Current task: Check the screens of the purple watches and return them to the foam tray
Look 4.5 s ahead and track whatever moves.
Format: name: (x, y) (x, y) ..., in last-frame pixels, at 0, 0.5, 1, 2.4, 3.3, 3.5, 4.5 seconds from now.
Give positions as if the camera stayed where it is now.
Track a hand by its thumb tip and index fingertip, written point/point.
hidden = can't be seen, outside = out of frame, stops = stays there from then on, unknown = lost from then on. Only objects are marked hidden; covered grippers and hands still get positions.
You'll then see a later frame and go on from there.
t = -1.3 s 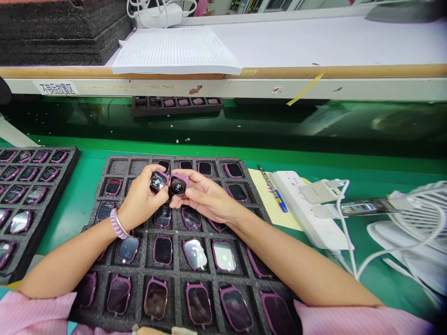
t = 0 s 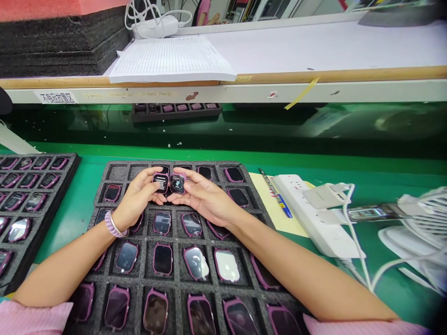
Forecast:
purple smartwatch: (161, 183) (155, 183) (155, 184) (162, 184) (161, 183) (161, 182) (174, 90)
purple smartwatch: (177, 183) (177, 184) (179, 184) (181, 182) (181, 182) (181, 179) (230, 80)
left hand: (163, 183)/(162, 171) (166, 191)/(161, 172) (167, 192)/(160, 173) (161, 177)/(163, 172) (160, 177)/(162, 171) (161, 176)/(162, 171) (177, 95)/(178, 66)
right hand: (182, 184)/(173, 171) (182, 186)/(173, 172) (184, 188)/(175, 173) (187, 184)/(178, 170) (187, 184)/(179, 171) (187, 180)/(178, 166) (228, 91)/(218, 67)

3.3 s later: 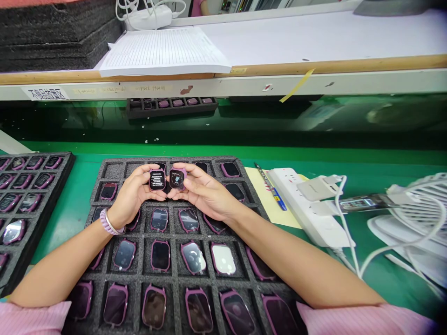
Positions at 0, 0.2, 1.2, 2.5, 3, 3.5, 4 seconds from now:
purple smartwatch: (157, 180) (157, 179) (165, 83) (174, 91) (179, 96) stops
purple smartwatch: (177, 179) (177, 175) (223, 71) (219, 74) (226, 72) (221, 76) (219, 76)
left hand: (156, 173)/(158, 168) (156, 173)/(158, 168) (169, 87)/(169, 57) (182, 104)/(177, 62) (177, 86)/(184, 69) (179, 95)/(182, 69) (182, 97)/(181, 69)
right hand: (182, 181)/(174, 167) (183, 176)/(173, 162) (221, 82)/(210, 57) (214, 88)/(207, 55) (225, 52)/(210, 59) (212, 81)/(208, 60) (212, 77)/(206, 61)

